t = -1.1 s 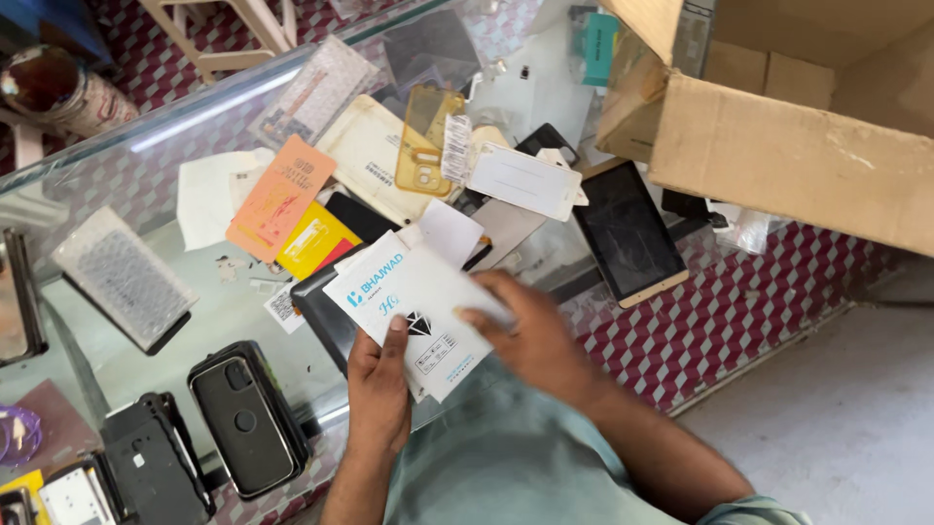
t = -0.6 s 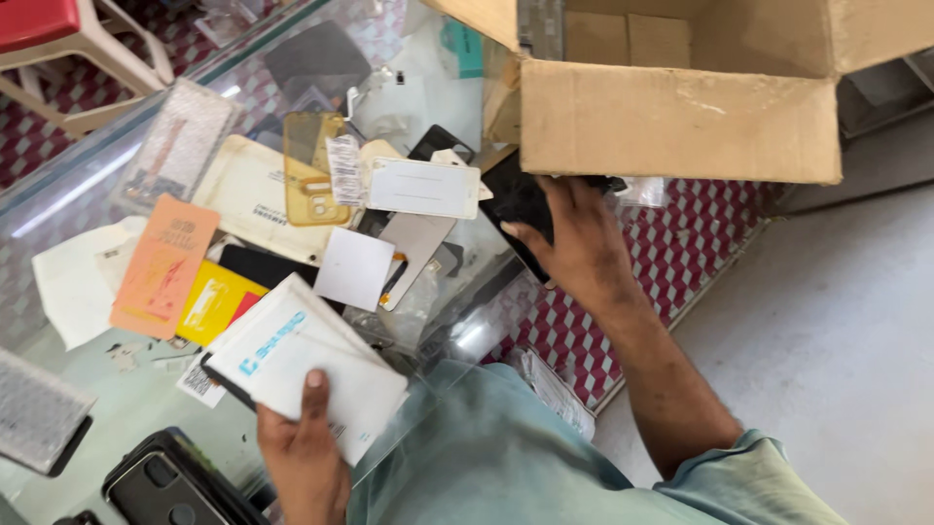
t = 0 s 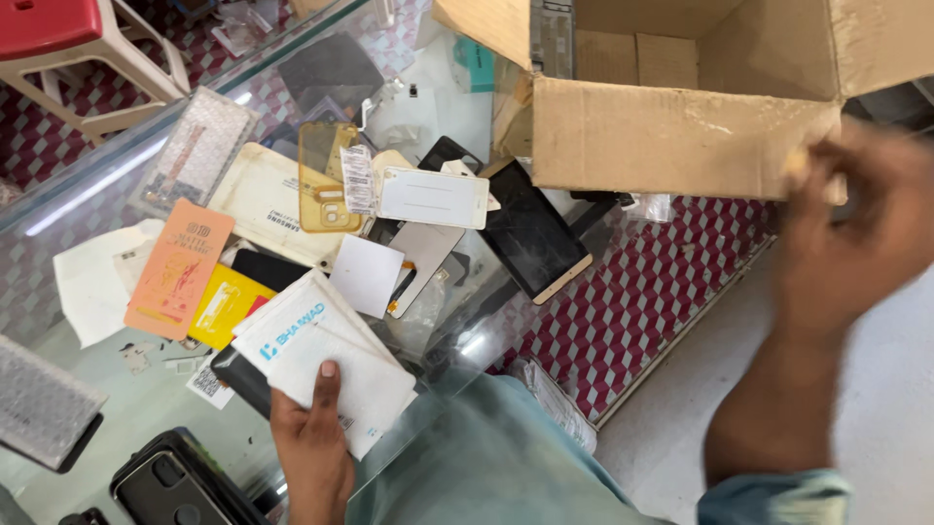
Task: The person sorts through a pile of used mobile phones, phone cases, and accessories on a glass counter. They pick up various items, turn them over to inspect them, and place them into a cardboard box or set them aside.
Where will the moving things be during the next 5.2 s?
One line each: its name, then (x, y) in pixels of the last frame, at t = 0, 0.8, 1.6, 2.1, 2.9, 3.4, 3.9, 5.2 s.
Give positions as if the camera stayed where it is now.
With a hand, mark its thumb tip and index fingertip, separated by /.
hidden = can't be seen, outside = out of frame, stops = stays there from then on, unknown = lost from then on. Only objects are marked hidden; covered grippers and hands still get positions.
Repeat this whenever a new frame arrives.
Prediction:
stack of white Bhanwad paper sleeves: (324, 362) (309, 364) (305, 364) (304, 371) (309, 363) (332, 348) (341, 367) (390, 353)
large open cardboard box: (686, 90) (656, 52) outside (821, 19) (787, 89) stops
bunch of papers and packets with black screen protector: hidden (603, 143) (603, 143) (603, 143) (603, 143) (592, 144) (576, 131) (516, 79)
left hand: (327, 364)/(311, 341) (312, 374)/(300, 353) (311, 371)/(290, 351) (304, 352)/(275, 338) (315, 363)/(284, 344) (336, 353)/(312, 335) (342, 372)/(320, 356) (391, 354)/(374, 341)
right hand: (776, 171)/(822, 141) (695, 87)/(712, 76) (918, 8)/outside (790, 85)/(806, 80) (742, 119)/(773, 99) (582, 173)/(661, 111) (584, 162)/(593, 118) (539, 122)/(554, 82)

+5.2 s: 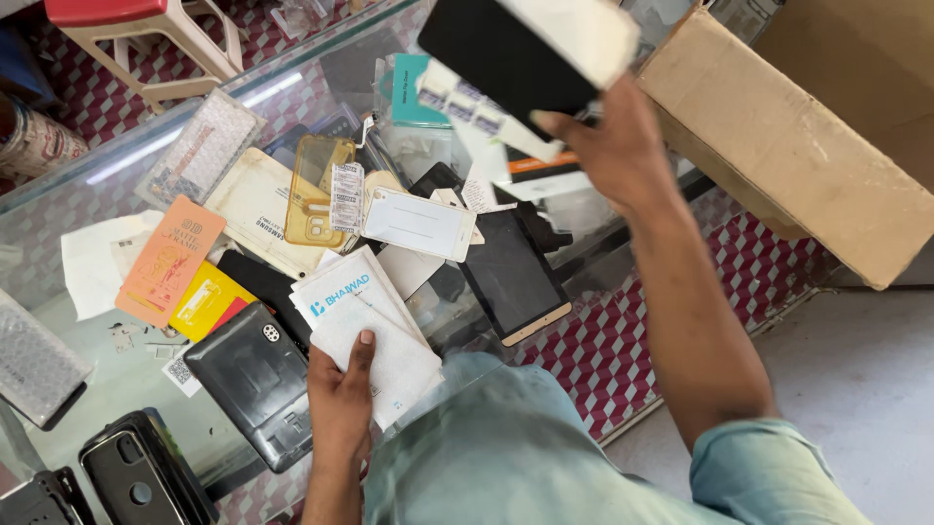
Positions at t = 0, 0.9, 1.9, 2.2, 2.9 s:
stack of white Bhanwad paper sleeves: (368, 332) (364, 318) (335, 334) (310, 351) (249, 373)
bunch of papers and packets with black screen protector: (518, 76) (539, 100) stops
black tablet with gold frame: (512, 273) (512, 273) (515, 270) (574, 283) (513, 300)
left hand: (366, 334)/(356, 319) (364, 323)/(357, 310) (331, 334)/(318, 322) (309, 351)/(291, 336) (256, 376)/(198, 360)
right hand: (543, 122)/(563, 81) (558, 251)/(588, 213) (520, 272)/(522, 257) (590, 279)/(592, 268) (553, 300)/(526, 304)

